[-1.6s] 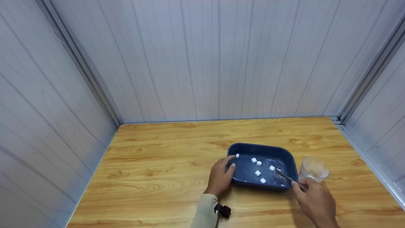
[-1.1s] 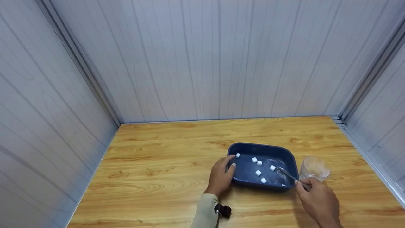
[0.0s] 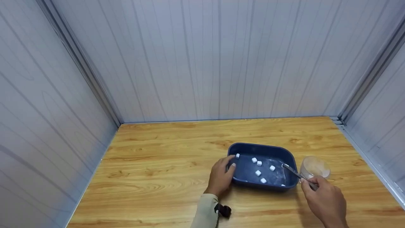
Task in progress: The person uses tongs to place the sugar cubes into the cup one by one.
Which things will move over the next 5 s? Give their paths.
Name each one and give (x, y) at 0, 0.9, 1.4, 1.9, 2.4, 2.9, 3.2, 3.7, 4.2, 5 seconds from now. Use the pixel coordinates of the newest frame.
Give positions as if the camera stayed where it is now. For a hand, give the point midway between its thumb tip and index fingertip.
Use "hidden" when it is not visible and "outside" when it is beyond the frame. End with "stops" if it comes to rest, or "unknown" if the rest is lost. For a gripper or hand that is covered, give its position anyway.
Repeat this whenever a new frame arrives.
metal tongs: (299, 175) (310, 173) (315, 173) (322, 174) stops
white sugar cube: (283, 166) (293, 161) (300, 161) (307, 161) (310, 165) (310, 166) (309, 167) hidden hidden hidden
right hand: (304, 181) (314, 179) (320, 179) (327, 181) (328, 182) (325, 180) (324, 178) (322, 180) (324, 178) (326, 180)

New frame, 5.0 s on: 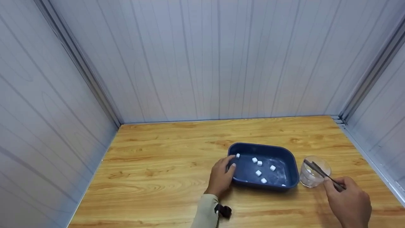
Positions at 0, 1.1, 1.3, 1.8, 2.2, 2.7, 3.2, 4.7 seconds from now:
metal tongs: (323, 174) (304, 176) (298, 176) (296, 176) (293, 177) (288, 177) (286, 177) (284, 177)
right hand: (327, 180) (307, 181) (302, 180) (299, 179) (295, 179) (290, 180) (287, 179) (284, 179)

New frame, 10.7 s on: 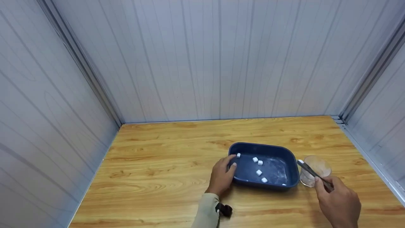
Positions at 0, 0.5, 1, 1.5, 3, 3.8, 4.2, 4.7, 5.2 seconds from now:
metal tongs: (315, 175) (320, 174) (323, 175) (324, 176) (322, 175) stops
white sugar cube: (301, 161) (306, 160) (309, 162) (310, 164) hidden hidden hidden hidden hidden
right hand: (318, 179) (324, 180) stops

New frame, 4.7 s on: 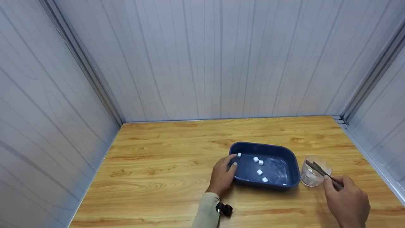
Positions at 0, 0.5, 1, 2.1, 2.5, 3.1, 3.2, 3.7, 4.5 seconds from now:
metal tongs: (324, 174) (323, 173) (317, 173) (300, 176) (296, 177) (289, 180) (287, 180) (282, 182) (278, 182)
right hand: (327, 178) (327, 178) (322, 178) (304, 180) (298, 180) (290, 182) (289, 182) (284, 183) (280, 184)

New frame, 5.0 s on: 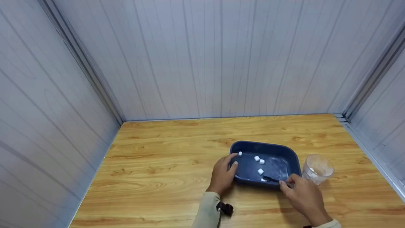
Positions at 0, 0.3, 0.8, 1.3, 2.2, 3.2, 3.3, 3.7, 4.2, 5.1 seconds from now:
metal tongs: (278, 181) (279, 181) (281, 179) (287, 177) (292, 177) (296, 176) (296, 176) (298, 176) (301, 175) (309, 172)
white sugar cube: (263, 179) (264, 179) (266, 175) (271, 172) (276, 170) (279, 168) (279, 168) (280, 167) (284, 166) (290, 162)
right hand: (281, 183) (281, 182) (285, 181) (289, 179) (296, 178) (300, 178) (300, 178) (302, 178) (306, 178) (314, 176)

